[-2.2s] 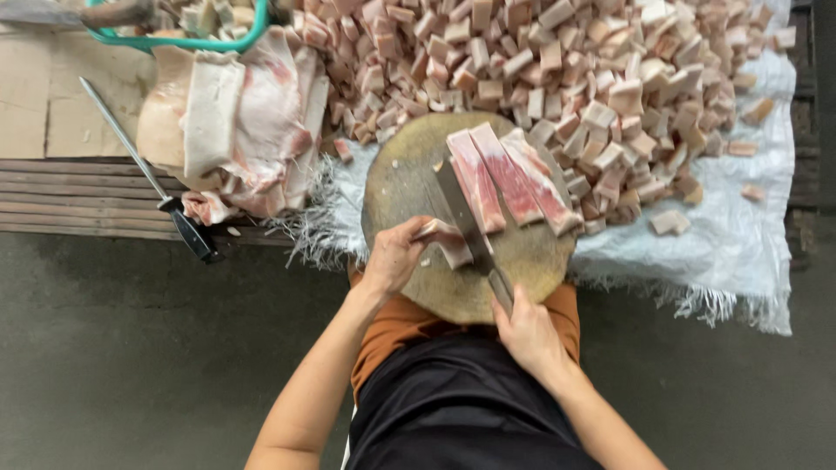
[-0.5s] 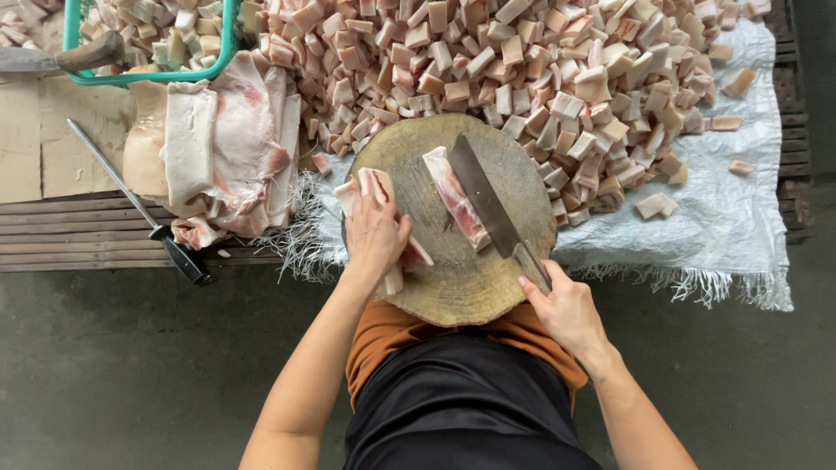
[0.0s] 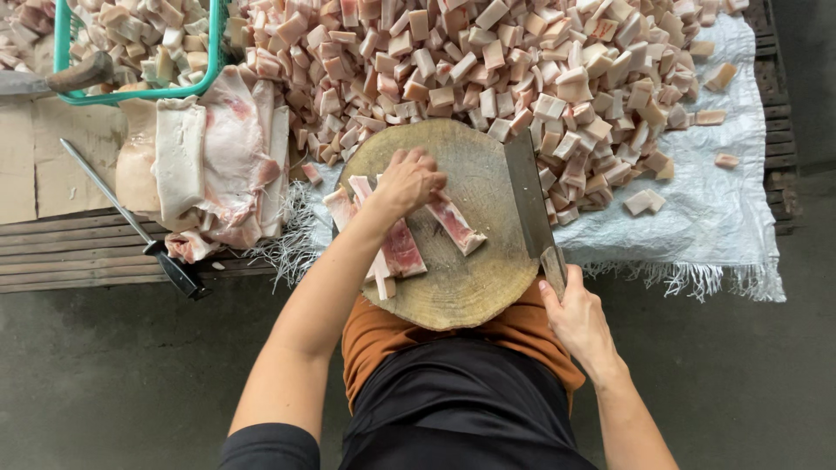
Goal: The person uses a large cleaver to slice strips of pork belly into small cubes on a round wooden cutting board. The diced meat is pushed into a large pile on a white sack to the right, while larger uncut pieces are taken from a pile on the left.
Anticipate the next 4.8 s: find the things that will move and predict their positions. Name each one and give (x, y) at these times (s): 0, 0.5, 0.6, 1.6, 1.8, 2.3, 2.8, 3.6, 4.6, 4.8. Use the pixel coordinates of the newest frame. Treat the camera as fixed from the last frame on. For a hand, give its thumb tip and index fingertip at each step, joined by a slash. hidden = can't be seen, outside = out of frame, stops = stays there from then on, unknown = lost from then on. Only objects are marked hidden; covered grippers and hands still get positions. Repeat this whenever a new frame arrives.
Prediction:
large cleaver: (530, 202) (525, 201) (528, 200) (493, 129) (492, 199) (466, 198) (498, 120) (462, 210) (547, 186) (551, 186)
marbled pork strip: (453, 219) (467, 214) (463, 209) (434, 207) (424, 210) (434, 214) (443, 213) (435, 231) hidden hidden
left hand: (445, 205)/(436, 189) (451, 200)/(441, 211) (439, 194)/(430, 205) (435, 215)/(433, 206) (435, 214)/(432, 203) (445, 215)/(434, 203) (449, 219)/(445, 193) (447, 222)/(441, 218) (490, 201)/(490, 186) (427, 167)/(434, 164)
right hand: (543, 283)/(557, 272) (538, 278)/(552, 267) (540, 276)/(553, 263) (508, 244)/(522, 234) (517, 264)/(529, 263) (493, 272)/(512, 266) (508, 256)/(520, 246) (490, 282)/(509, 276) (540, 266)/(552, 272) (542, 265)/(555, 271)

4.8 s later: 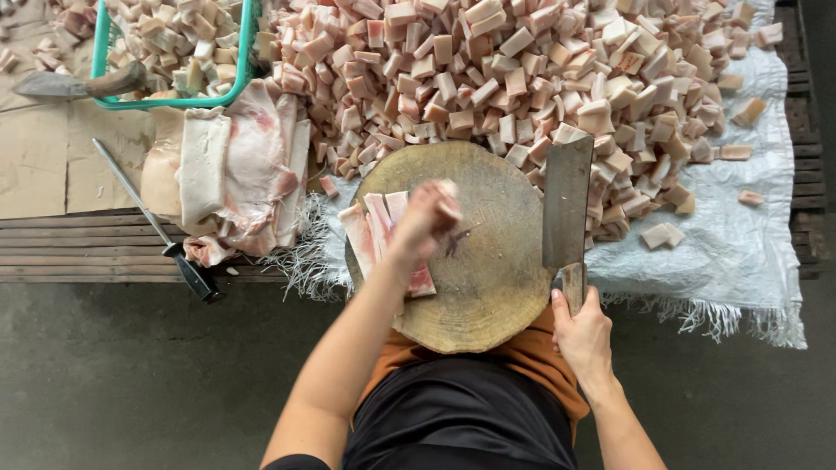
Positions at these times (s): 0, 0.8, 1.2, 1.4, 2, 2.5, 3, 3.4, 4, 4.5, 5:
large cleaver: (567, 211) (554, 206) (557, 208) (530, 203) (511, 207) (501, 205) (492, 225) (500, 172) (468, 216) (463, 221) (550, 195)
red and white pork strip: (408, 248) (412, 253) (488, 235) (465, 236) (449, 246) (447, 239) (452, 248) (459, 238) (453, 240) (453, 241) (458, 231)
left hand: (443, 184)/(450, 181) (435, 221)/(427, 216) (448, 228)/(451, 218) (428, 239)/(423, 231) (424, 243)/(419, 238) (429, 242)/(426, 236) (440, 239)/(435, 232) (451, 234)/(446, 228) (452, 234)/(448, 229) (454, 236)/(449, 225) (459, 224)/(457, 214)
right hand: (553, 291)/(566, 297) (549, 288)/(565, 285) (548, 286)/(564, 287) (543, 282)/(558, 278) (531, 277)/(546, 268) (523, 283)/(540, 283) (515, 287)/(535, 284) (508, 278)/(527, 276) (494, 293)/(513, 281) (488, 300)/(508, 291) (556, 265)/(552, 271)

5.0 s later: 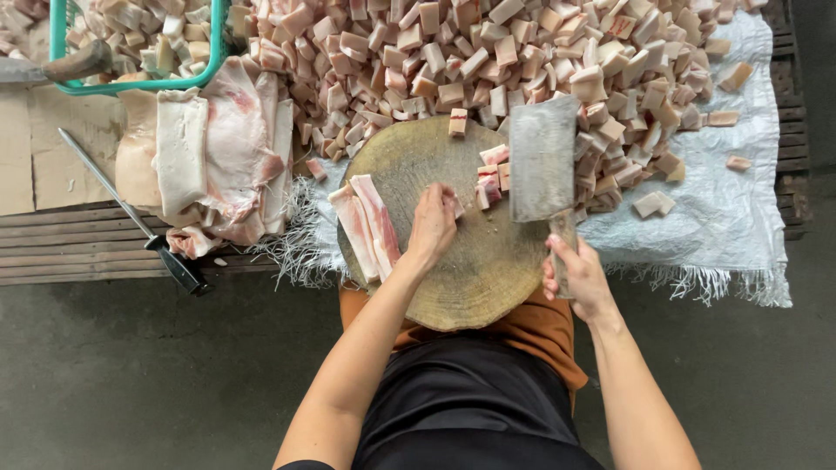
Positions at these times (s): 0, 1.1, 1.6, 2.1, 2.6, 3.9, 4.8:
large cleaver: (543, 167) (546, 198) (542, 191) (546, 186) (539, 184) (478, 194) (561, 108)
pink and red pork strip: (379, 222) (379, 222) (379, 222) (385, 225) (447, 196) (441, 226) (439, 220)
left hand: (452, 202)/(450, 193) outside (448, 127)/(430, 101) (374, 181)/(348, 170) (430, 192)/(428, 181) (419, 226)/(414, 223) (426, 222)/(421, 218)
right hand: (552, 236)/(548, 243) (545, 275)/(557, 278) (544, 270)/(559, 274) (551, 260)/(564, 264) (550, 261)/(566, 258) (507, 262)/(525, 259) (542, 249)/(544, 251)

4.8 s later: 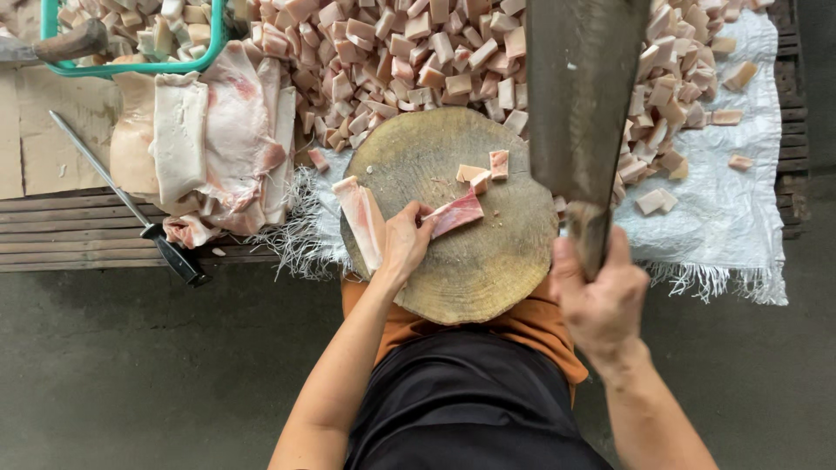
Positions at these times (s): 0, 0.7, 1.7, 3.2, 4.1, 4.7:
large cleaver: (583, 104) (518, 119) (529, 167) (576, 187) (541, 175) (523, 131)
light pink pork strip: (374, 225) (374, 225) (374, 225) (374, 225) (417, 225) (455, 203)
left hand: (433, 217)/(428, 212) (443, 211)/(439, 207) (445, 210)/(446, 201) outside (430, 200)/(430, 194) (415, 235)/(418, 218)
right hand: (557, 246)/(557, 249) (519, 256)/(531, 255) (542, 241)/(539, 246) (562, 265)/(573, 271) (552, 254)/(569, 253) (547, 241)/(561, 232)

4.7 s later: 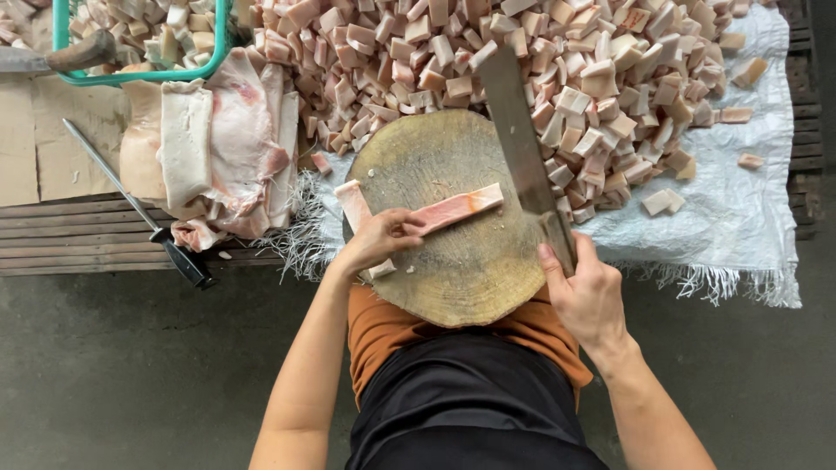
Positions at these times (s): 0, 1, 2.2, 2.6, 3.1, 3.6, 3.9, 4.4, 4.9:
large cleaver: (517, 137) (491, 177) (479, 148) (459, 189) (561, 183) (556, 193) (561, 199) (549, 201) (547, 194)
left hand: (415, 241)/(418, 224) (424, 217)/(419, 212) (440, 211)/(438, 205) (436, 209)/(432, 201) (475, 190)/(462, 163) (489, 203)/(488, 192) (402, 174)/(408, 172) (473, 126)/(476, 129) (402, 114)/(396, 97)
right hand: (544, 248)/(559, 238) (523, 255)/(536, 255) (515, 256)/(530, 248) (490, 276)/(505, 274) (562, 262)/(561, 272) (557, 273)/(565, 282) (559, 277)/(569, 285) (552, 281)/(568, 283) (554, 274)/(570, 275)

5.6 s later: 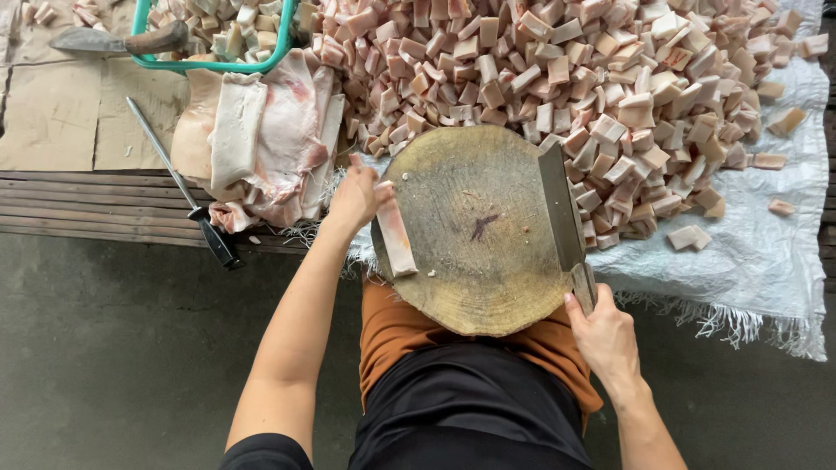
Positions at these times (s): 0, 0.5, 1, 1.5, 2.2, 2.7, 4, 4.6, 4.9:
large cleaver: (562, 215) (550, 208) (556, 125) (542, 118) (484, 195) (499, 164) (564, 204) (565, 222) (566, 223)
pale fatty pork strip: (393, 231) (476, 216) (464, 229) (457, 226) (462, 226) (466, 227) hidden hidden hidden
left hand: (391, 189)/(374, 167) (440, 210)/(438, 201) (432, 233)/(424, 229) (434, 232)/(427, 223) (448, 231)/(441, 223) (455, 226)/(450, 222) (472, 154)/(449, 136) (518, 196)/(514, 186) (530, 228)/(533, 206)
right hand: (568, 295)/(585, 292) (559, 285)/(572, 283) (543, 268)/(555, 264) (541, 259)/(559, 250) (509, 278)/(524, 276) (511, 277)/(527, 272) (565, 288)/(570, 298) (567, 304)/(581, 307) (567, 302)/(580, 306)

